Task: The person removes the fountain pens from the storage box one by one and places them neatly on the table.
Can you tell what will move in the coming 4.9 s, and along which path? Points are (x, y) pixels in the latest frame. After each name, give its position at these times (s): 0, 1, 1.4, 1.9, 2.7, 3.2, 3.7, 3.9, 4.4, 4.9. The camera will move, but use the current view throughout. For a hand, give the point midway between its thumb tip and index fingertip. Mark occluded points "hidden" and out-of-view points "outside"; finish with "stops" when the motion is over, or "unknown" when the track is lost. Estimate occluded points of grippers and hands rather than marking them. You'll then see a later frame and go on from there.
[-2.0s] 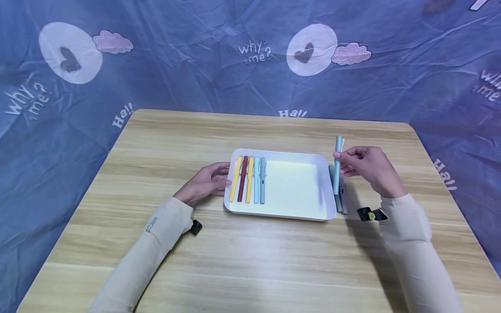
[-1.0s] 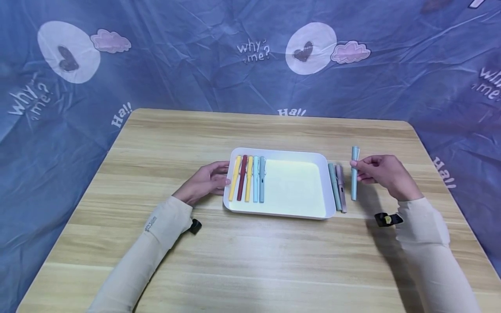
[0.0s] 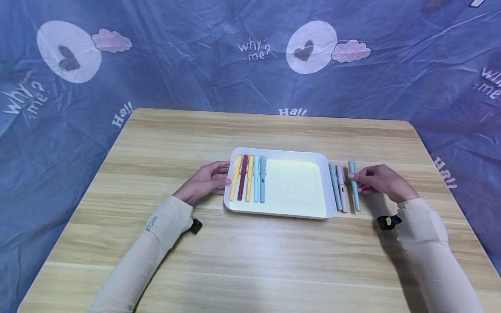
right hand: (359, 181) (356, 186) (356, 185) (355, 184) (360, 181) (362, 172) (354, 159) (348, 156) (327, 152) (307, 155)

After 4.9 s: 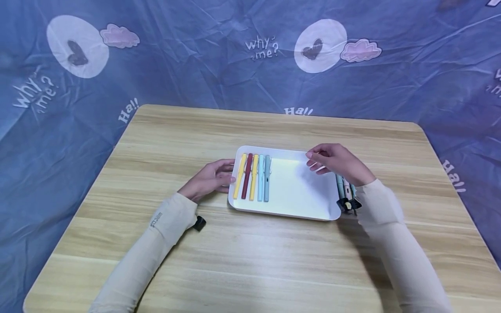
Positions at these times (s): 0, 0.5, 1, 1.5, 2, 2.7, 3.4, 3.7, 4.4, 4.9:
gray-teal fountain pen: (267, 178) (267, 178) (267, 178) (267, 178) (266, 178) (273, 179) (272, 179) (274, 179) (273, 173) (275, 170)
right hand: (313, 156) (300, 156) (279, 165) (275, 170) (275, 172) (280, 173) (276, 174) (277, 174) (277, 168) (278, 164)

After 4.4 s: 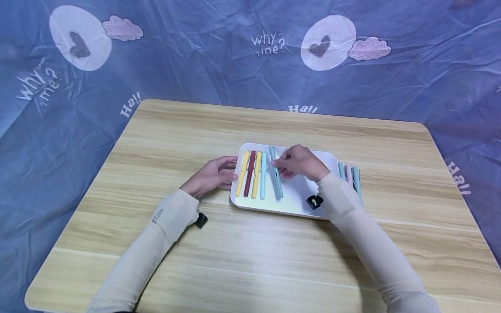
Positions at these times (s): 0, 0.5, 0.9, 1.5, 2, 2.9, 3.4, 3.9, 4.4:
gray-teal fountain pen: (276, 172) (279, 169) (285, 164) (298, 163) (315, 163) (342, 166) (358, 172) (366, 179) (371, 185)
right hand: (280, 167) (282, 163) (289, 157) (303, 156) (319, 155) (349, 158) (365, 164) (373, 172) (377, 179)

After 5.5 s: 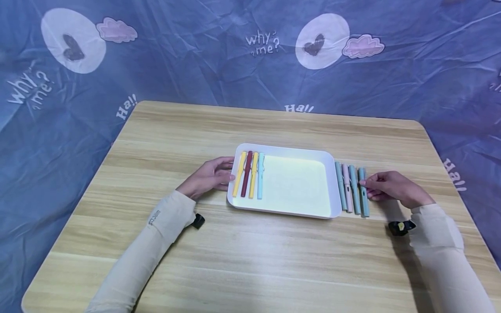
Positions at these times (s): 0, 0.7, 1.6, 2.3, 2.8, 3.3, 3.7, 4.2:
right hand: (370, 187) (368, 188) (370, 187) (377, 181) (378, 175) (375, 168) (368, 160) (353, 154)

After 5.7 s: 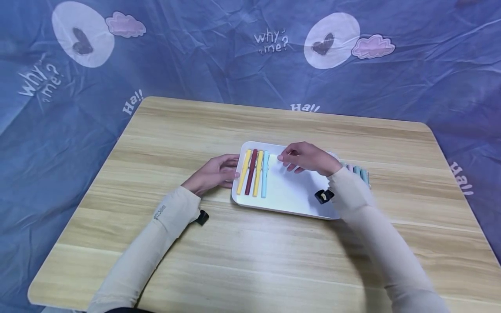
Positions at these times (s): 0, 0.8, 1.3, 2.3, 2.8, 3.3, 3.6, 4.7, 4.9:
light blue fountain pen: (265, 174) (265, 174) (266, 174) (267, 175) (268, 174) (268, 174) (268, 174) (282, 163) (288, 160)
right hand: (286, 159) (274, 168) (272, 170) (272, 173) (270, 174) (271, 173) (271, 174) (286, 163) (292, 160)

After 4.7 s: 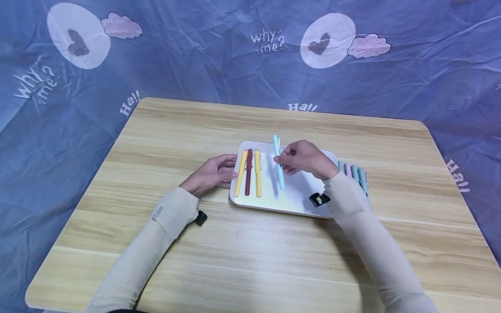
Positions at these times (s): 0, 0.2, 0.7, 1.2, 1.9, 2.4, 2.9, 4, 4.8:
light blue fountain pen: (279, 163) (285, 159) (299, 156) (317, 155) (351, 165) (371, 173) (379, 183) (375, 195) (373, 193)
right hand: (283, 162) (289, 160) (303, 156) (322, 155) (357, 163) (377, 172) (385, 184) (380, 196) (380, 195)

